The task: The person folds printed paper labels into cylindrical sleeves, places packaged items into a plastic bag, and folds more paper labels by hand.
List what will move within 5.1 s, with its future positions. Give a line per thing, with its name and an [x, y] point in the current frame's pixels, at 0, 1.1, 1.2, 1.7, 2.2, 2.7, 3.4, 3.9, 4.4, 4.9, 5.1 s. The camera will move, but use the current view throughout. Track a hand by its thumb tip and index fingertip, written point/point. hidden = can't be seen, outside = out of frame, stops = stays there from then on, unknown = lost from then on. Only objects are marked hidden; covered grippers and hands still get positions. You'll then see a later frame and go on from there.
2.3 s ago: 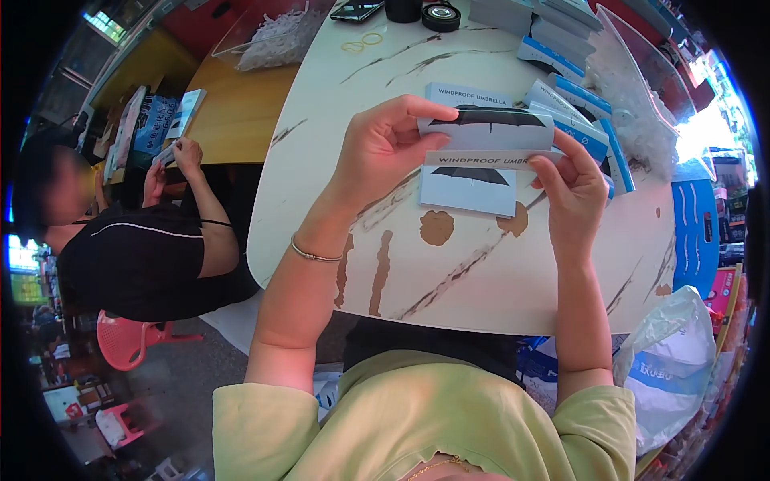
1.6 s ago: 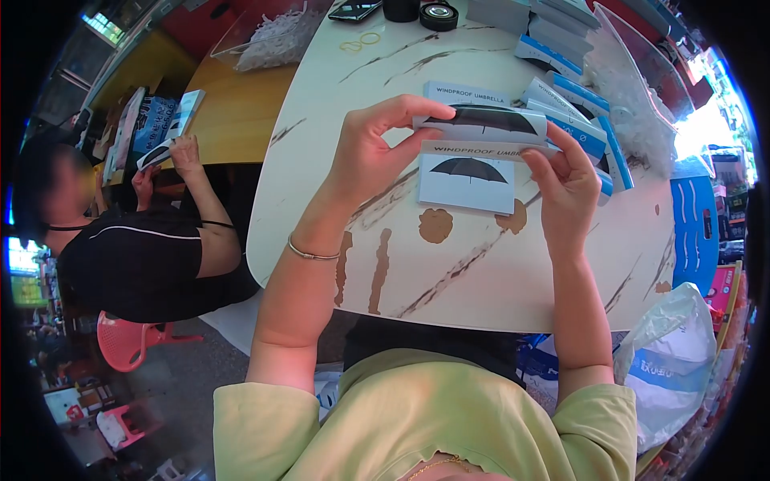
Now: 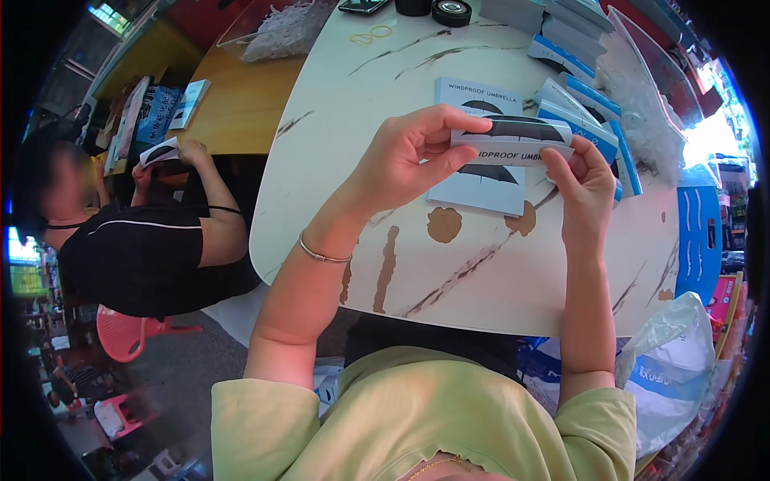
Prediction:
right hand: [547, 153]/[553, 139] [546, 153]/[554, 139] [546, 153]/[553, 139] [546, 153]/[554, 139] [545, 154]/[553, 139] [552, 151]/[555, 137] [550, 151]/[552, 141] [550, 152]/[552, 143] [548, 153]/[552, 146] [545, 152]/[555, 156] [544, 152]/[558, 158]

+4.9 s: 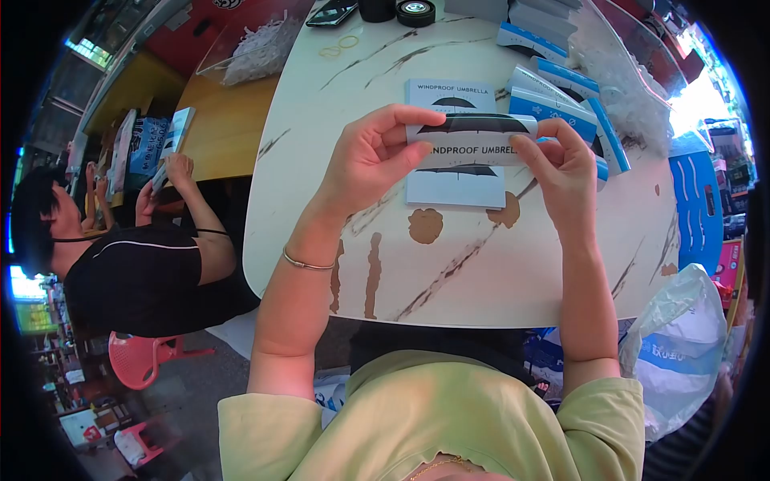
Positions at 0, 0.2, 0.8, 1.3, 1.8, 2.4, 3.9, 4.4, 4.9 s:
umbrella-print paper sleeve: [473, 139] [473, 138] [471, 138] [474, 144] [467, 138] [583, 78] [576, 84] stops
umbrella-print paper label: [456, 172] [456, 172] [456, 172] [456, 172] [456, 172] [457, 139] [480, 75] [502, 104] [490, 105]
left hand: [423, 150]/[440, 123] [423, 150]/[439, 120] [432, 142]/[432, 101] [460, 158]/[443, 109] [429, 128]/[421, 89] [445, 211]/[454, 179] [446, 155]/[453, 150] [452, 151]/[461, 155] [451, 158]/[453, 167]
right hand: [515, 139]/[527, 142] [515, 139]/[531, 144] [516, 141]/[530, 150] [496, 144]/[516, 137] [530, 133]/[524, 139] [625, 113]/[634, 111] [530, 134]/[553, 114] [471, 179]/[473, 169] [464, 187]/[465, 182]

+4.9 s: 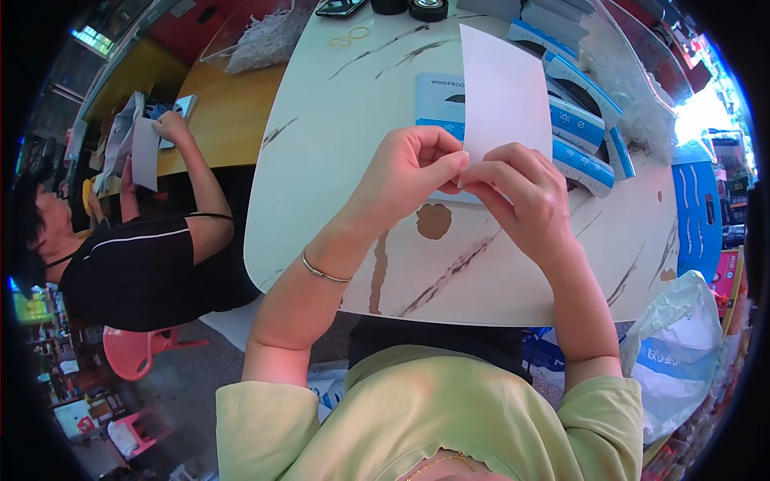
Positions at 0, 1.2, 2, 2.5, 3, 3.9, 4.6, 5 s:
umbrella-print paper label: [507, 103] [517, 106] [492, 95] [457, 65] [470, 68] [476, 152] [472, 152] [475, 140]
left hand: [466, 155]/[466, 163] [471, 173]/[469, 178] [432, 122]/[436, 129] [407, 104]/[412, 109] [417, 108]/[418, 116] [431, 119]/[444, 92] [447, 155]/[462, 111] [443, 157]/[464, 106]
right hand: [477, 184]/[479, 179] [478, 199]/[483, 189] [585, 123]/[582, 133] unknown

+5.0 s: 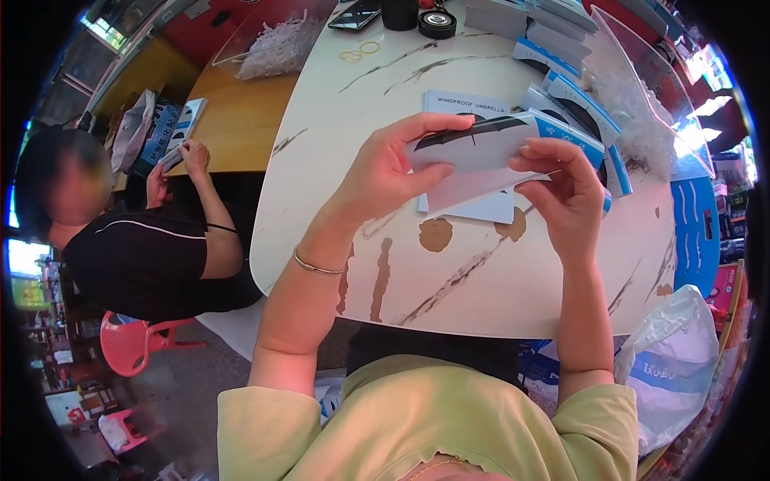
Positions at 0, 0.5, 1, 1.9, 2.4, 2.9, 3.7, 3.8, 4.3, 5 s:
umbrella-print paper label: [478, 159] [475, 157] [496, 154] [510, 144] [511, 145] [510, 145] [510, 146] [511, 146] [512, 150] [505, 153]
left hand: [447, 174]/[468, 126] [442, 167]/[467, 129] [452, 147]/[467, 130] [472, 183]/[473, 125] [465, 176]/[472, 128] [462, 168]/[472, 125] [460, 168]/[471, 127] [460, 168]/[471, 127] [461, 168]/[473, 129] [453, 163]/[466, 126]
right hand: [520, 182]/[537, 147] [517, 181]/[542, 135] [533, 160]/[539, 144] [538, 156]/[552, 141] stops

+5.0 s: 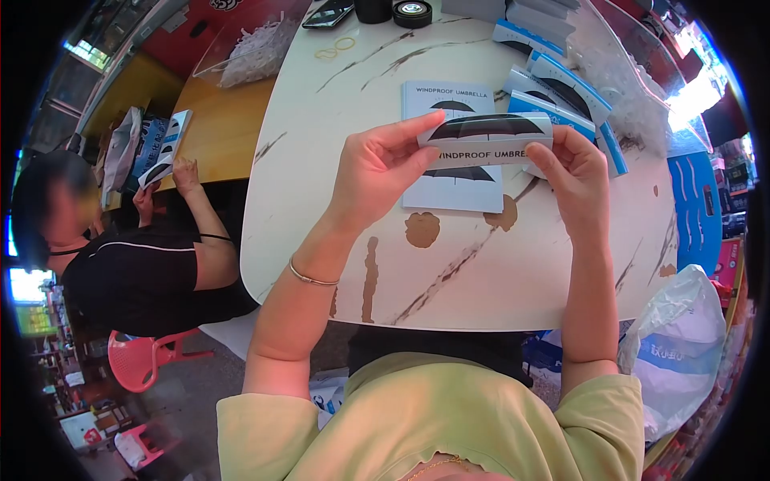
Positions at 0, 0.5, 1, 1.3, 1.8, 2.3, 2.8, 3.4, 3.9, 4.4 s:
umbrella-print paper label: [486, 139] [487, 142] [487, 142] [488, 142] [485, 139] [488, 141] [488, 144] [485, 141] [484, 139] [473, 188]
right hand: [529, 144]/[530, 140] [530, 145]/[532, 144] [529, 145]/[538, 152] [529, 145]/[537, 152] [527, 145]/[545, 155] [505, 144]/[526, 128] [491, 148]/[526, 129] [531, 133]/[527, 135] [528, 137]/[530, 139] [514, 148]/[509, 151]

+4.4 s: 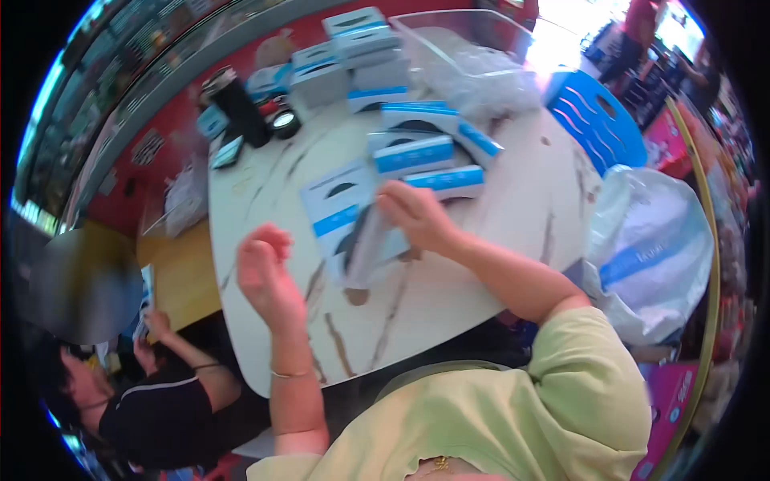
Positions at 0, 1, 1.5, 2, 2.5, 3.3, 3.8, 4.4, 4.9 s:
umbrella-print paper sleeve: [420, 117] [420, 117] [420, 117] [420, 117] [420, 117] [420, 117] [402, 111] [408, 111] [408, 111]
umbrella-print paper label: [367, 244] [476, 207] [480, 205] [547, 209] [687, 279] hidden hidden hidden hidden
blue and white paper sleeve: [413, 155] [413, 155] [413, 155] [464, 119] [670, 207] hidden hidden hidden hidden
blue and white paper sleeve: [445, 183] [445, 183] [412, 182] [482, 157] [676, 232] hidden hidden hidden hidden
blue and white paper sleeve: [397, 137] [397, 137] [397, 137] [397, 137] [397, 137] [397, 137] [395, 140] [637, 163] hidden
left hand: [254, 247]/[271, 232] outside outside unknown
right hand: [379, 201]/[380, 203] [456, 168]/[459, 155] [437, 167]/[440, 154] [522, 130]/[521, 126] [693, 218]/[694, 213] [503, 144]/[488, 114] [434, 136]/[396, 125] [668, 175]/[652, 145] [660, 222]/[653, 188]

